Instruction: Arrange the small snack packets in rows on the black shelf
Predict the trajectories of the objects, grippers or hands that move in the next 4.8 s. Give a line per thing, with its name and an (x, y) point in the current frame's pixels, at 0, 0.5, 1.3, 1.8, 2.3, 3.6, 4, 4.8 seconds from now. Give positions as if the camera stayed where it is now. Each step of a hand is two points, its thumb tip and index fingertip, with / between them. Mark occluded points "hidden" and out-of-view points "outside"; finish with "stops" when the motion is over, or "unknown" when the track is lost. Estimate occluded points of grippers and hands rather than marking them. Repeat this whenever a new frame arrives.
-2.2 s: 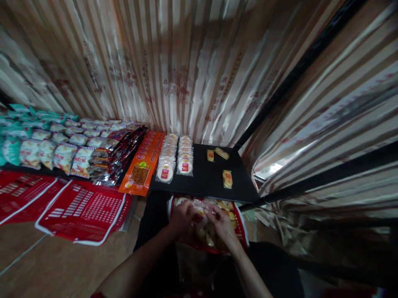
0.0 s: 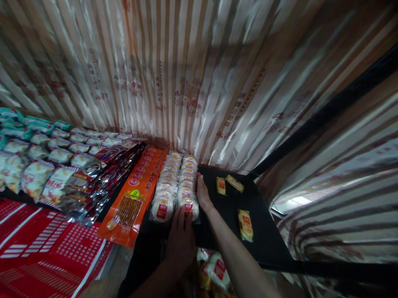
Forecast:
round white rice cracker packet: (188, 209) (189, 208) (189, 208) (181, 202) (181, 206) (180, 204) (178, 206) (178, 206)
left hand: (188, 230)/(191, 213) (187, 227)/(192, 211) (184, 227)/(190, 211) (182, 224)/(185, 209) (170, 214)/(167, 197) (174, 207)/(170, 192) (173, 210)/(169, 195) (183, 260)/(187, 246)

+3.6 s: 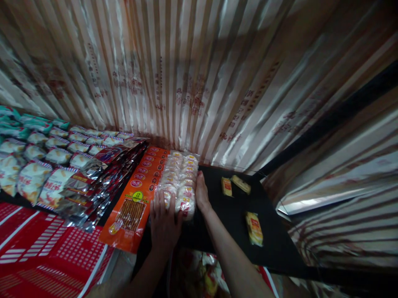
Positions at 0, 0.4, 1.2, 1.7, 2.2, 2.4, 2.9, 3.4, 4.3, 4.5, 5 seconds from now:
round white rice cracker packet: hidden hidden hidden (202, 266) (210, 273) (196, 244) (186, 217) (185, 213) stops
round white rice cracker packet: hidden hidden hidden hidden hidden hidden hidden hidden (212, 269) (225, 273) (224, 269)
left hand: (179, 211)/(175, 195) (179, 214)/(174, 198) (189, 265)/(192, 250) (198, 269)/(196, 253) (206, 284)/(204, 269) (191, 254)/(186, 232) (183, 248)/(187, 231) (182, 243)/(186, 227) (199, 292)/(207, 284) outside/(216, 285) outside/(219, 277)
right hand: (200, 175)/(197, 171) (207, 183)/(203, 177) (212, 277)/(204, 265) (210, 273)/(207, 262) (224, 294)/(220, 279) (207, 257)/(207, 247) (194, 220)/(194, 216) (189, 220)/(192, 209) (224, 274)/(218, 263) (236, 280)/(238, 269) (233, 276)/(237, 263)

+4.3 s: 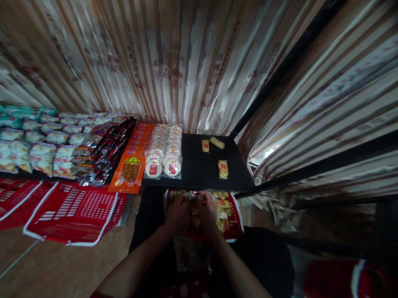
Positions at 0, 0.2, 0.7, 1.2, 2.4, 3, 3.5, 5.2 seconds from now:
round white rice cracker packet: (194, 196) (206, 201) (205, 198) (206, 202) (173, 173) (174, 167) stops
left hand: (185, 208)/(191, 205) (192, 215)/(198, 205) (199, 213)/(201, 203) (201, 212)/(204, 204) (169, 179)/(169, 170) (171, 173)/(169, 167) (171, 179)/(172, 172) (197, 208)/(200, 201)
right hand: (201, 197)/(199, 193) (212, 202)/(215, 197) (210, 201)/(215, 195) (210, 202)/(213, 198) (178, 171)/(179, 167) (177, 171)/(182, 162) (181, 175)/(185, 166) (201, 205)/(200, 196)

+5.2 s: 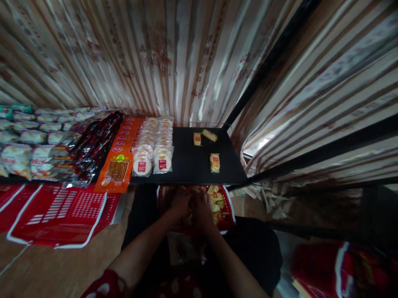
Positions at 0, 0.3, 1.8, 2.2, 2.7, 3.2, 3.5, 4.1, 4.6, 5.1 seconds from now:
round white rice cracker packet: hidden (195, 202) (168, 192) (146, 179) (142, 171) (144, 164) stops
left hand: (189, 203)/(193, 196) (190, 214)/(192, 205) (165, 196)/(160, 195) (146, 188)/(138, 176) (145, 179)/(138, 169) (145, 171)/(140, 162) (147, 170)/(141, 160) (149, 183)/(142, 171) (166, 205)/(171, 198) (170, 201)/(171, 198)

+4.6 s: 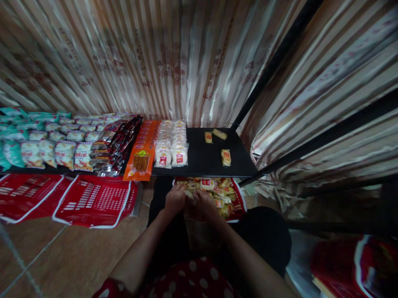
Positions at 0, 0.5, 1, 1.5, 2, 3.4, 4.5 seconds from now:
round white rice cracker packet: (190, 195) (191, 186) (182, 168) (179, 161) (179, 160) stops
left hand: (184, 193)/(188, 188) (188, 189)/(189, 187) (172, 174)/(170, 166) (172, 169)/(165, 159) (172, 166)/(167, 158) (183, 192)/(185, 193) (173, 179)/(170, 176)
right hand: (195, 194)/(194, 197) (198, 182)/(198, 178) (186, 170)/(187, 169) (185, 163)/(187, 161) (183, 163)/(188, 159) (185, 202)/(186, 201) (182, 177)/(183, 177)

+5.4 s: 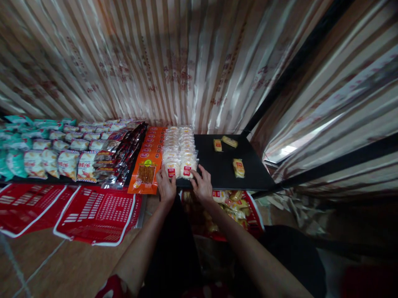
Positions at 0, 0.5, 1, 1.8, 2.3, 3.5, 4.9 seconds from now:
round white rice cracker packet: (218, 195) (218, 195) (218, 195) (223, 213) (202, 197) (189, 172) (190, 170)
left hand: (173, 176)/(165, 164) (176, 182)/(168, 171) (202, 213)/(209, 212) (215, 220)/(217, 208) (196, 198)/(198, 195) (175, 178)/(171, 168) (189, 173)/(183, 161)
right hand: (193, 179)/(190, 171) (206, 188)/(200, 181) (223, 200)/(225, 195) (230, 216)/(224, 214) (207, 198)/(206, 193) (196, 173)/(196, 170) unknown

